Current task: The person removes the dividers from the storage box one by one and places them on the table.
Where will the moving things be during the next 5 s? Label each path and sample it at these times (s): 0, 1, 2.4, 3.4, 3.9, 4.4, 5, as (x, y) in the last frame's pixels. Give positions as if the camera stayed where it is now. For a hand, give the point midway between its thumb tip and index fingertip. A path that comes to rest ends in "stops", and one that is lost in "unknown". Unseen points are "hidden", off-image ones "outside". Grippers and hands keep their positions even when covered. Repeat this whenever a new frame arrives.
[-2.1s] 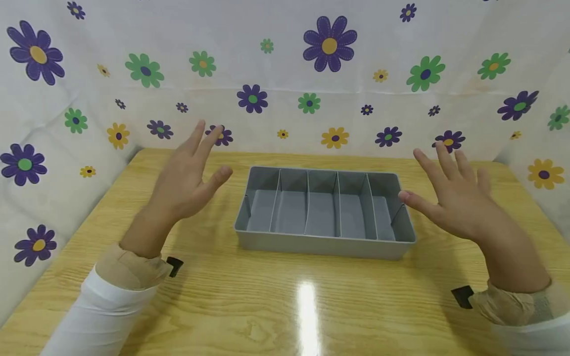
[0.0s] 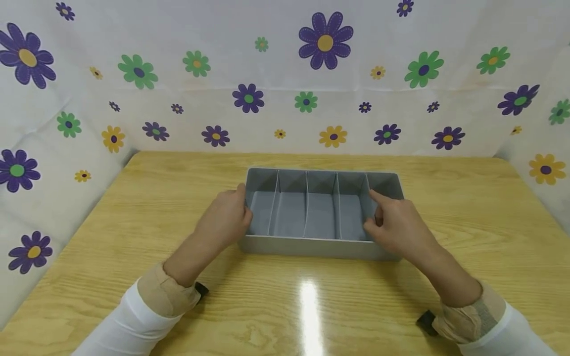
gray plastic divider: (369, 205) (370, 203) (381, 196) (441, 170) (434, 171) (427, 180) (423, 181)
right hand: (356, 204) (359, 199) (377, 183) (435, 158) (427, 162) (420, 180) (417, 178)

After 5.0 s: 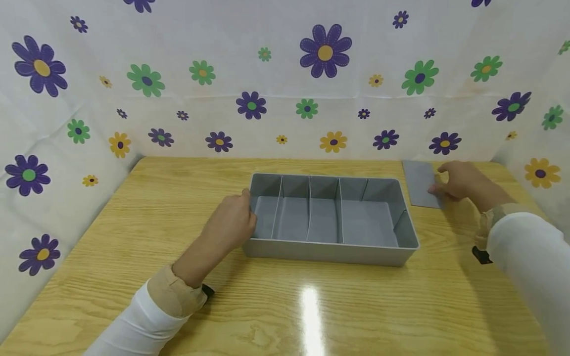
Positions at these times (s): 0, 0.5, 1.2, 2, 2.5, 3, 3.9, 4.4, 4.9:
gray plastic divider: (340, 211) (340, 211) (340, 211) (340, 209) (341, 208) (342, 203) (342, 180) (380, 157) (423, 145)
right hand: (416, 181) (392, 154) (329, 204) (325, 214) (326, 208) (329, 200) (329, 195) (362, 163) (409, 151)

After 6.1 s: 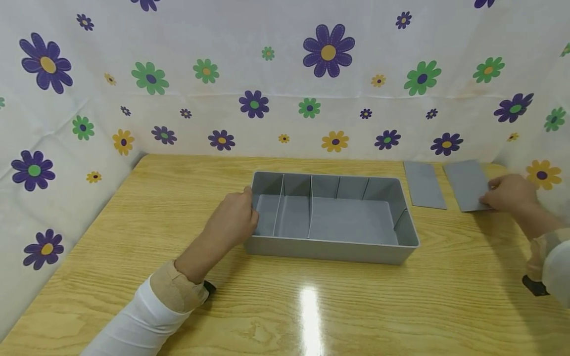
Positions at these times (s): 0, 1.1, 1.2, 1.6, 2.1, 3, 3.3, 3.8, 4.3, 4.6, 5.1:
gray plastic divider: (425, 185) (417, 182) (416, 182) stops
gray plastic divider: (468, 185) (450, 180) (451, 180) (448, 179) (445, 176) (446, 183) stops
gray plastic divider: (312, 207) (312, 207) (312, 207) (312, 207) (312, 207) (312, 207) (312, 207) (309, 206) (310, 205) (310, 203) (310, 191)
right hand: (467, 192) (405, 192) (405, 191) (403, 190) (400, 188) (317, 202) (300, 210) (299, 223) (300, 225) (300, 222) (302, 211)

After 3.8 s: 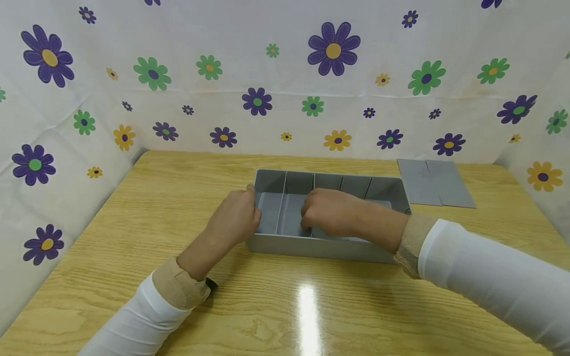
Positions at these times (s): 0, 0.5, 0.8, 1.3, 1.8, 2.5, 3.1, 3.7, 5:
gray plastic divider: (313, 205) (313, 204) (314, 202) (314, 189) (335, 180) (395, 161) (471, 141) (514, 179) (498, 204)
right hand: (302, 222) (302, 223) (302, 221) (305, 209) (322, 192) (386, 159) (453, 143) (492, 157) (469, 207)

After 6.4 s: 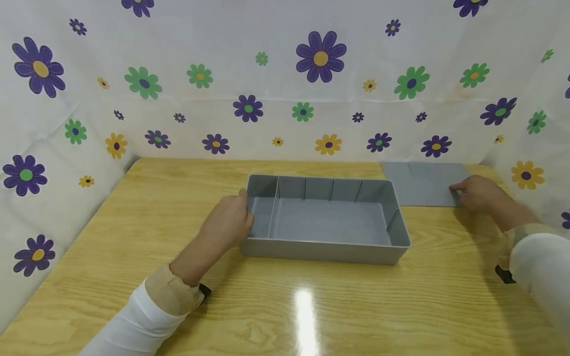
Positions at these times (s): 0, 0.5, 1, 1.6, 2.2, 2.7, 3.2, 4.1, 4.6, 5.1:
gray plastic divider: (274, 208) (274, 208) (274, 208) (274, 208) (274, 207) (273, 204) (281, 182) (330, 231) (370, 233) (432, 198)
right hand: (439, 190) (426, 164) (310, 184) (262, 215) (261, 227) (260, 221) (263, 204) (307, 204) (344, 201) (414, 173)

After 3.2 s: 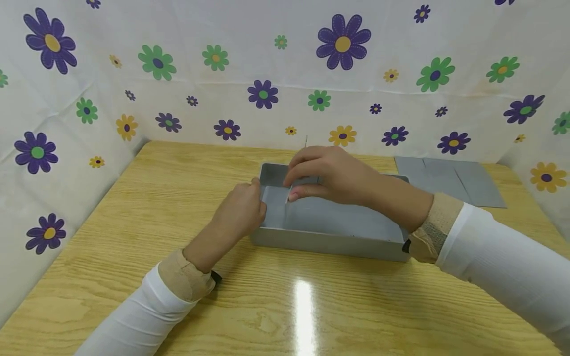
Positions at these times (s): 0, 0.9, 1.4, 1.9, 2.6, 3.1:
gray plastic divider: (297, 173) (346, 225) (387, 229) (450, 196) (477, 231) (471, 238)
right hand: (280, 194) (326, 197) (364, 195) (435, 169) (457, 207) (457, 220)

